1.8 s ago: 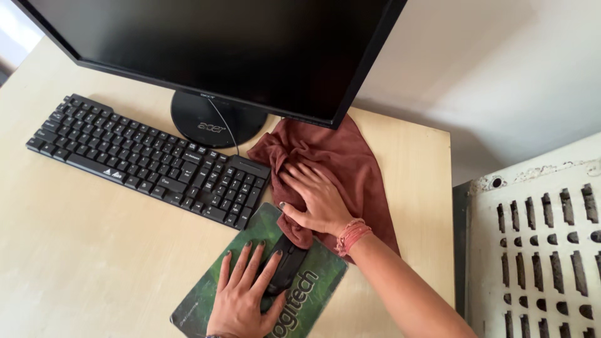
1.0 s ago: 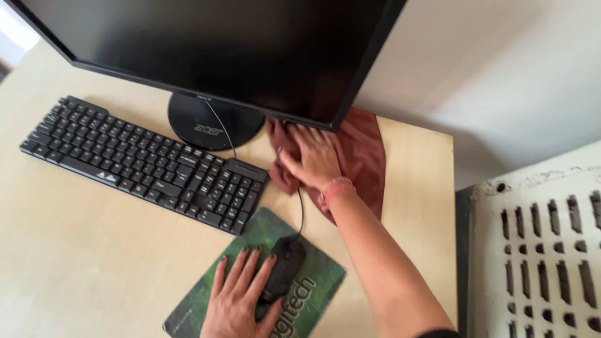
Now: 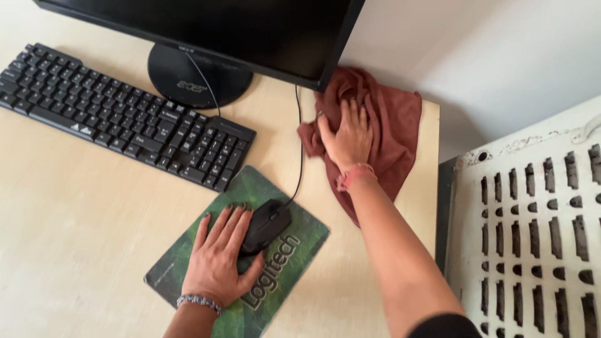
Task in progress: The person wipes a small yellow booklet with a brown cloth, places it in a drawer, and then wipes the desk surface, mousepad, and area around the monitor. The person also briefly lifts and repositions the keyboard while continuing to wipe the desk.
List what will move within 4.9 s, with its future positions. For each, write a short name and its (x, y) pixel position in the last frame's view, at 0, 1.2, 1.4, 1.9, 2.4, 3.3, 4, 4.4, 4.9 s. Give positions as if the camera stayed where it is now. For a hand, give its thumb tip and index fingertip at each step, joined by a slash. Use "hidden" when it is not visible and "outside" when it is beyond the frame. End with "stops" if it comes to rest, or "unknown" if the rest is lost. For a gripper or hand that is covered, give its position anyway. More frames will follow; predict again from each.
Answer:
brown cloth: (364, 136) (407, 139) (405, 164) (384, 222) (412, 132) (392, 216) (403, 142) (414, 143) (410, 191)
right hand: (321, 117)/(344, 98) (378, 120)/(400, 102) (375, 163)/(397, 141) (325, 205)/(342, 179) (371, 102)/(391, 85) (340, 209)/(375, 172) (354, 110)/(375, 89) (390, 103)/(418, 90) (392, 147)/(426, 139)

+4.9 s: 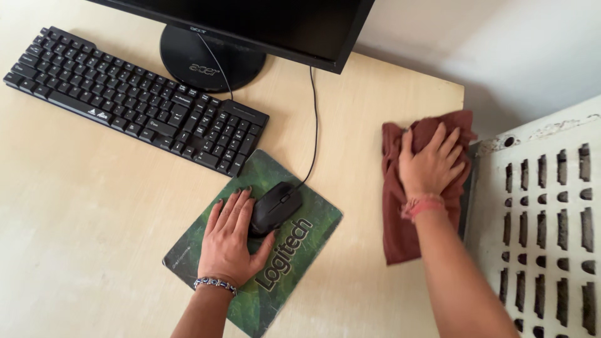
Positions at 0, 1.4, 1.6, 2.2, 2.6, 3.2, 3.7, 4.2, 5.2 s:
brown cloth: (424, 180) (410, 138) (412, 149) (402, 250) (412, 176) (416, 168) (396, 305) (389, 275) (404, 183)
right hand: (408, 134)/(444, 125) (363, 99)/(390, 78) (355, 121)/(379, 91) (347, 231)/(372, 197) (366, 135)/(394, 112) (370, 153)/(390, 124) (336, 294)/(360, 257) (338, 234)/(370, 204) (365, 156)/(388, 130)

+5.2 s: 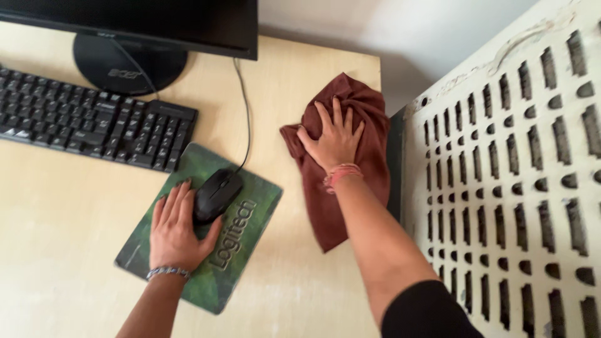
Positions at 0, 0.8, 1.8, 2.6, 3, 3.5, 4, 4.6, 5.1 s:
brown cloth: (340, 152) (314, 336) outside (401, 326) (424, 316) (436, 328) (436, 331) (370, 317) (310, 328)
green Logitech mousepad: (200, 227) (200, 227) (201, 228) (202, 230) (253, 222) (304, 217) (317, 218) (314, 213) (314, 213)
black wired mouse: (217, 195) (217, 195) (217, 195) (214, 197) (264, 192) (312, 186) (317, 185) stops
left hand: (217, 218)/(191, 189) (200, 266)/(167, 220) (213, 309)/(208, 280) (235, 281)/(239, 255) (291, 269)/(294, 245) (348, 256)/(345, 236) (374, 251)/(361, 236) (260, 319)/(251, 277) (232, 326)/(253, 275)
right hand: (300, 133)/(317, 105) outside/(262, 314) (319, 325)/(342, 306) (490, 309)/(465, 286) (517, 316)/(486, 288) (510, 327)/(482, 305) (508, 334)/(477, 308) (365, 315)/(360, 293) outside/(257, 310)

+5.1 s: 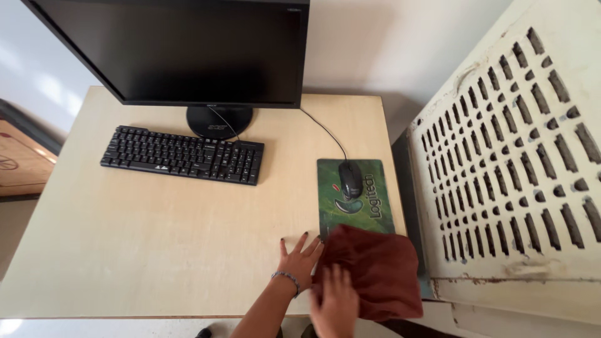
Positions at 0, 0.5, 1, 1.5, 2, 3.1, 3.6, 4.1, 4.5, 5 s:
brown cloth: (368, 272) (395, 285) (305, 277) (275, 284) (294, 221) (297, 147) (272, 191) (238, 227) (238, 235) (245, 238)
black keyboard: (183, 156) (183, 156) (183, 156) (183, 156) (183, 156) (183, 156) (183, 156) (183, 156) (153, 175) (148, 163)
left hand: (313, 280)/(322, 244) (303, 281)/(323, 245) (247, 249)/(242, 232) (218, 248)/(205, 236) (194, 230)/(182, 213) (196, 225)/(181, 208) (182, 220)/(166, 205) (81, 189)/(59, 200) (76, 171)/(62, 174) (61, 149)/(76, 158)
right hand: (312, 289)/(329, 268) (358, 288)/(382, 269) (240, 291)/(260, 252) (226, 299)/(238, 263) (261, 202)/(275, 184) (265, 136)/(275, 123) (242, 180)/(253, 163) (211, 213)/(228, 199) (211, 217)/(230, 202) (216, 217)/(236, 202)

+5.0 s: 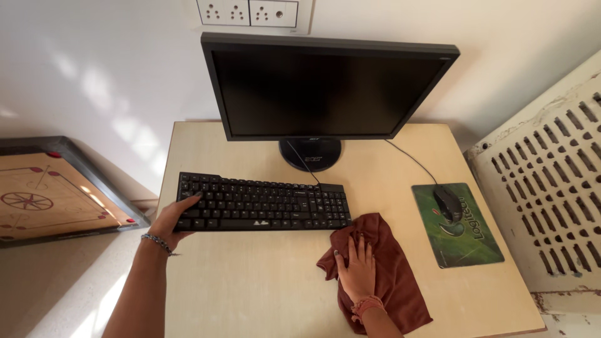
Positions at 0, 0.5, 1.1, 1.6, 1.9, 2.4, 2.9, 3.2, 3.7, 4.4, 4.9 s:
brown cloth: (374, 272) (371, 280) (383, 231) (283, 239) (323, 206) (327, 203) (333, 206) (336, 210) (303, 248) (373, 266) (378, 267)
black keyboard: (263, 204) (284, 173) (262, 125) (267, 145) (273, 128) (274, 124) (267, 136) (266, 146) (262, 171) (302, 189) (295, 190)
left hand: (196, 198)/(200, 205) (235, 160)/(232, 160) (145, 117)/(145, 131) (146, 169)/(146, 173) (165, 150)/(163, 155) (176, 147)/(175, 151) (174, 162)/(179, 165) (180, 168)/(183, 171) (173, 188)/(182, 189) (236, 190)/(240, 189) (222, 192)/(224, 194)
right hand: (338, 254)/(351, 236) (329, 275)/(339, 254) (345, 228)/(352, 209) (251, 272)/(243, 256) (295, 217)/(295, 200) (290, 199)/(304, 184) (303, 204)/(307, 189) (303, 214)/(315, 197) (276, 273)/(277, 245) (340, 272)/(350, 251) (343, 273)/(353, 251)

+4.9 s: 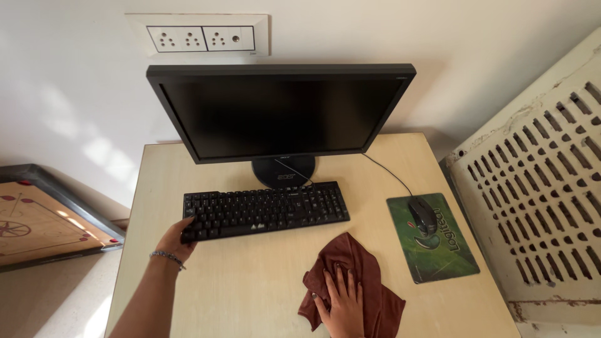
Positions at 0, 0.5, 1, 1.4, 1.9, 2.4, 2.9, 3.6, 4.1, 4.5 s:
brown cloth: (351, 286) (351, 288) (349, 290) (284, 309) (356, 298) (264, 328) (259, 327) outside (264, 328) outside
left hand: (191, 217)/(194, 219) (211, 212)/(202, 217) (228, 256)/(203, 234) (218, 307)/(193, 271) (217, 311)/(191, 279) (205, 300)/(191, 281) (297, 316)/(270, 287) (284, 322)/(254, 297) (301, 329)/(284, 300) (279, 320)/(252, 302)
right hand: (316, 295)/(326, 271) (317, 294)/(328, 269) (316, 291)/(327, 267) (237, 326)/(247, 294) (320, 294)/(335, 270) (228, 306)/(252, 286) (319, 287)/(328, 270) (353, 274)/(360, 251) stops

